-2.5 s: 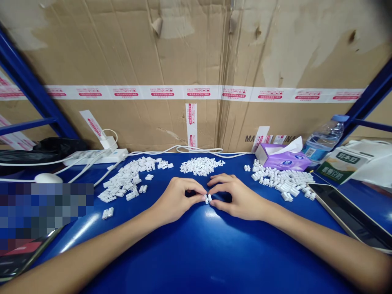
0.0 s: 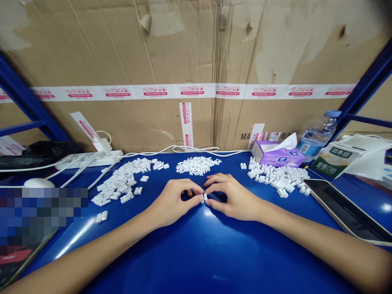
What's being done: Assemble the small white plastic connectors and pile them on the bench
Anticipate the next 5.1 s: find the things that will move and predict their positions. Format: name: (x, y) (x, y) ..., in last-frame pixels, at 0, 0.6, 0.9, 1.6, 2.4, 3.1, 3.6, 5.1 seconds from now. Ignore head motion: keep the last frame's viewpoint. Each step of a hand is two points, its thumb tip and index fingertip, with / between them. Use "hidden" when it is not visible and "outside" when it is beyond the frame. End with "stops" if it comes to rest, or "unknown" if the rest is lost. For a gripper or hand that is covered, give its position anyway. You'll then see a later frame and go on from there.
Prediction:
small white plastic connector: (204, 198) (204, 198) (204, 198) (204, 198) (241, 177) (246, 172) (244, 172) hidden
small white plastic connector housing: (145, 178) (145, 178) (145, 178) (145, 178) (145, 178) (145, 178) (144, 179) (186, 186)
left hand: (203, 197)/(206, 197) (194, 190)/(199, 182) (197, 199)/(201, 182) (198, 199)/(200, 183) (197, 199)/(200, 182) (196, 199)/(200, 183) (149, 175)/(149, 175) (185, 188)/(186, 185)
right hand: (207, 202)/(202, 199) (210, 206)/(206, 180) (208, 207)/(207, 181) (209, 207)/(206, 182) (245, 176)/(240, 177) (250, 171)/(247, 172) (237, 171)/(239, 171) (230, 179)/(233, 181)

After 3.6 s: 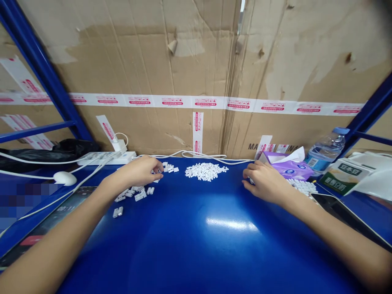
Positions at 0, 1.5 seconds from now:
small white plastic connector housing: (156, 180) (195, 189)
left hand: (162, 176)/(161, 176) (194, 191)/(195, 188)
right hand: (244, 180)/(246, 180) (237, 187)/(240, 188)

